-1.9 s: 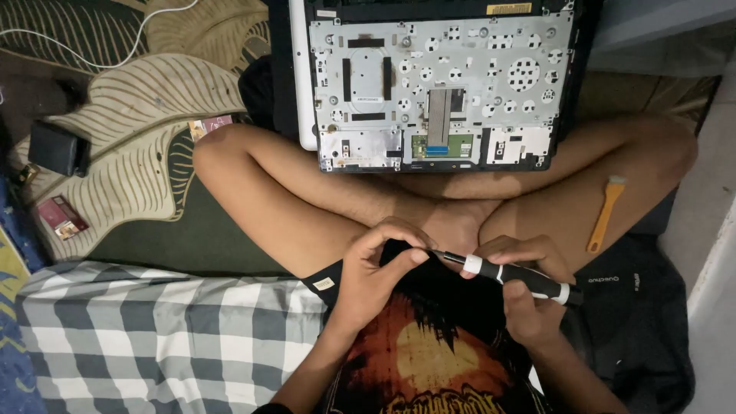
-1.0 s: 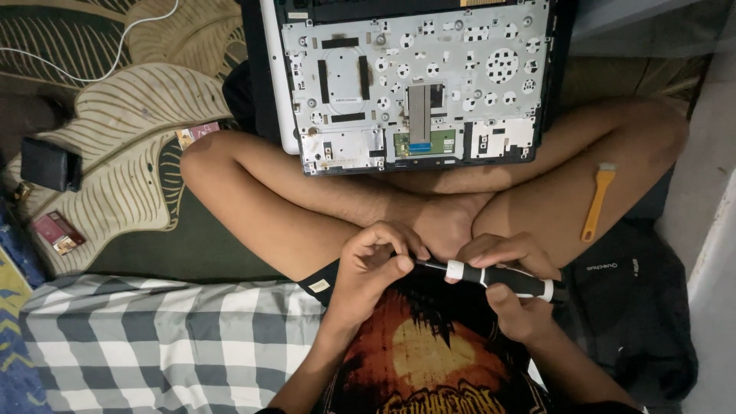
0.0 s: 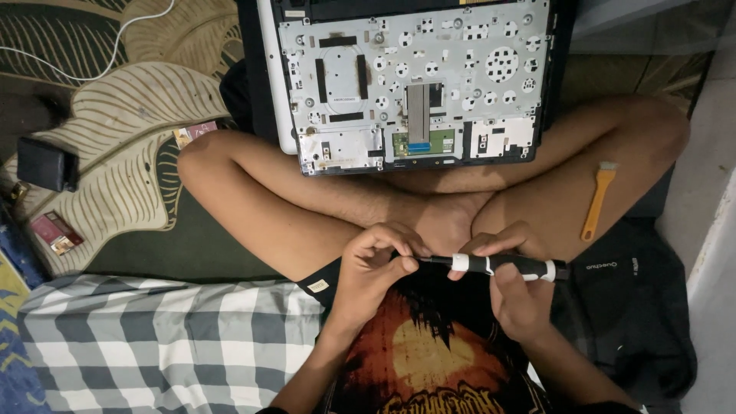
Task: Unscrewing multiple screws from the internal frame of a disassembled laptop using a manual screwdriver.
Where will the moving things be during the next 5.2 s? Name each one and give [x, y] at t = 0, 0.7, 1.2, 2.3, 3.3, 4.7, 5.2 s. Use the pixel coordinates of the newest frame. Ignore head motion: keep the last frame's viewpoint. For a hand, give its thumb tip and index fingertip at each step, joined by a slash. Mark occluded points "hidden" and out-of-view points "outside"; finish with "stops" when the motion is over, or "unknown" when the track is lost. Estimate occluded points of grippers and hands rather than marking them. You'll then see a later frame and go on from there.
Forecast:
black and white screwdriver: [497, 266] [490, 284] [469, 283] [577, 191] [519, 180] [505, 160] [571, 169]
left hand: [420, 258]/[408, 256] [412, 260]/[403, 257] [403, 259]/[398, 256] [250, 131]/[251, 133] [256, 112]/[251, 118] [253, 107]/[251, 115] [256, 106]/[250, 126]
right hand: [504, 264]/[481, 255] [479, 282]/[471, 273] [449, 284]/[456, 269] [590, 179]/[619, 152] [525, 166]/[549, 136] [496, 167]/[543, 105] [566, 167]/[634, 138]

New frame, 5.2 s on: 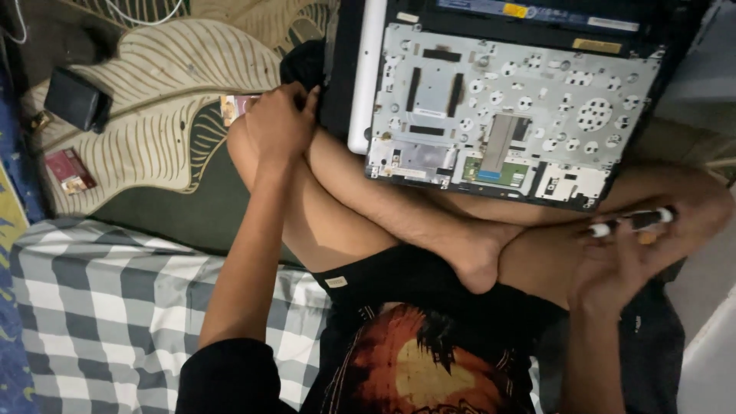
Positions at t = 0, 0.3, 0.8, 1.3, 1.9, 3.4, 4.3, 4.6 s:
black and white screwdriver: [628, 223] [594, 215] [594, 207] [597, 206] [598, 204] [598, 205] [593, 205] [589, 206]
left hand: [317, 89]/[305, 107] [319, 93]/[310, 108] [308, 98]/[310, 98] [306, 100]/[302, 95] [304, 98]/[304, 96] [304, 96]/[299, 98] stops
right hand: [624, 219]/[701, 208] [586, 217]/[630, 192] [592, 208]/[630, 183] [597, 207]/[633, 182] [599, 207]/[636, 179] [596, 205]/[636, 180] [593, 206]/[633, 180] [588, 208]/[630, 181]

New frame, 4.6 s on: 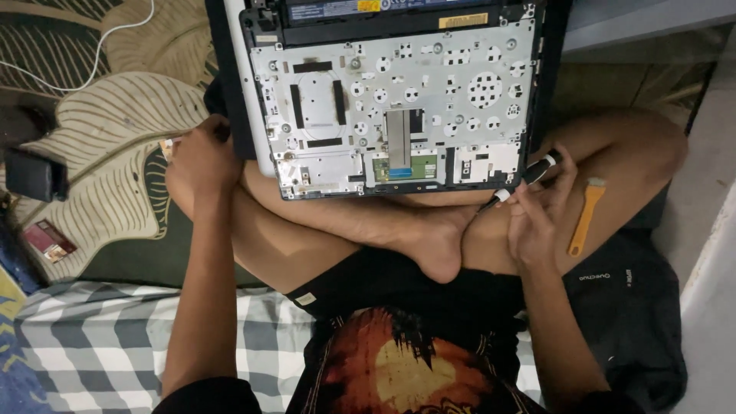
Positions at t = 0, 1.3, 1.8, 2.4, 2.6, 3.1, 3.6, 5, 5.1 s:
black and white screwdriver: [526, 178] [517, 181] [521, 179] [530, 183] [529, 181] [527, 182] [539, 195] [466, 145] [474, 144]
grey ribbon cable with blue tip: [399, 143] [399, 143] [399, 143] [401, 141] [402, 134] [400, 116] [396, 110] [389, 108] [388, 108]
left hand: [234, 125]/[232, 127] [238, 119]/[234, 132] [174, 133]/[175, 126] [425, 174]/[410, 98] [414, 155]/[411, 106] [409, 137]/[393, 114] [400, 129]/[385, 105] [388, 129]/[374, 103] [388, 129]/[372, 103]
right hand: [523, 182]/[562, 145] [514, 184]/[548, 145] [516, 185]/[548, 148] [523, 186]/[559, 154] [521, 184]/[559, 152] [520, 187]/[558, 152] [525, 203]/[577, 161] [453, 136]/[490, 138] [448, 141]/[473, 125]

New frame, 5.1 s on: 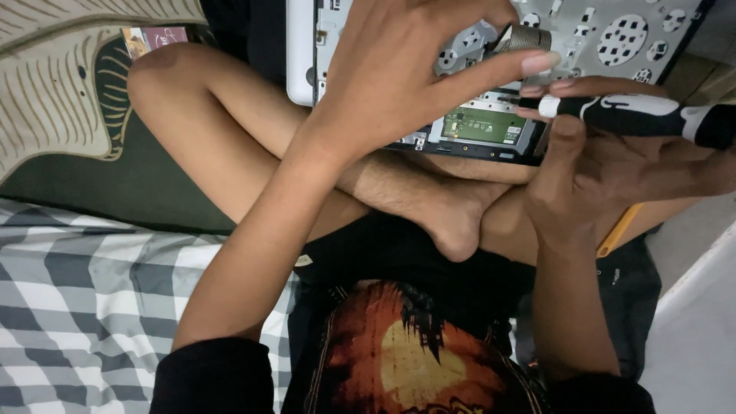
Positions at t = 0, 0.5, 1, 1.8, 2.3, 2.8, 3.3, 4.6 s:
black and white screwdriver: [621, 114] [615, 119] [648, 110] [722, 85] outside outside outside [701, 86]
grey ribbon cable with blue tip: [527, 39] [525, 39] [524, 38] [517, 39] [478, 104] stops
left hand: [539, 68]/[501, 26] [538, 69]/[500, 29] [538, 69]/[500, 29] [545, 52]/[513, 34] [528, 6]/[520, 21] [452, 15]/[433, 19] [234, 75]/[221, 47] [222, 15]/[217, 60]
right hand: [566, 105]/[650, 87] [570, 118]/[725, 122] [589, 107]/[599, 74] [698, 94]/outside [708, 92]/outside [707, 78]/outside [698, 80]/[733, 58] [670, 91]/outside

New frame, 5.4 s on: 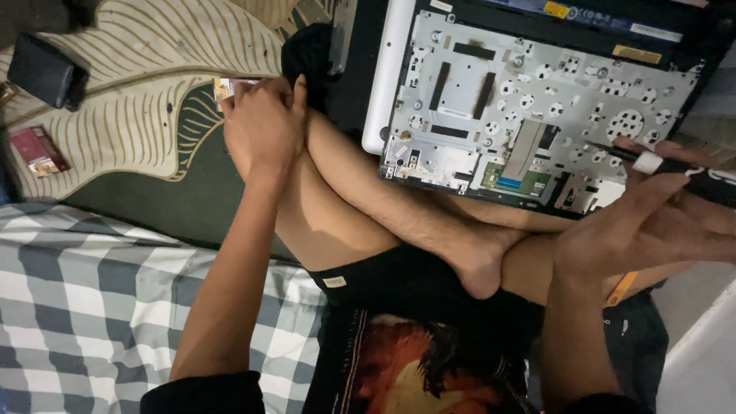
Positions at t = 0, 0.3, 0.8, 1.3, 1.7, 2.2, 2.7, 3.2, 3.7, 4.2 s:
black and white screwdriver: [688, 176] [606, 105] [545, 60] [535, 59] [508, 80] [503, 79] [528, 72] [569, 48] [555, 36] [586, 36]
right hand: [673, 179]/outside [556, 105]/[558, 90] [521, 59]/[607, 30] [509, 65]/[592, 30] [466, 87]/[556, 57] [459, 73]/[541, 61] [486, 90]/[599, 64] [514, 69]/[615, 34] [511, 45]/[622, 17] [530, 54]/[611, 20]

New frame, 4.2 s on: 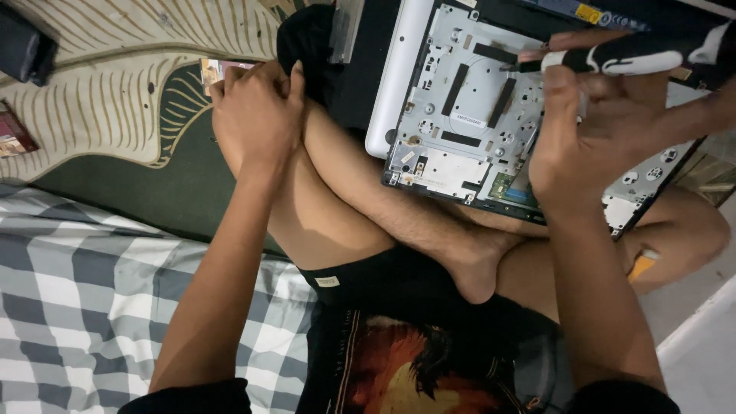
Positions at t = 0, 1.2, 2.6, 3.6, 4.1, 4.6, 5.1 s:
black and white screwdriver: [627, 53] [707, 130] outside outside outside [558, 384] [715, 340]
left hand: [297, 65]/[285, 99] [295, 68]/[290, 84] outside/[522, 410] outside [486, 374]/[495, 370] [490, 320]/[497, 319] [346, 217]/[348, 231]
right hand: [560, 66]/[661, 40] [658, 123]/outside outside outside outside [516, 352]/[533, 340] [655, 304]/outside

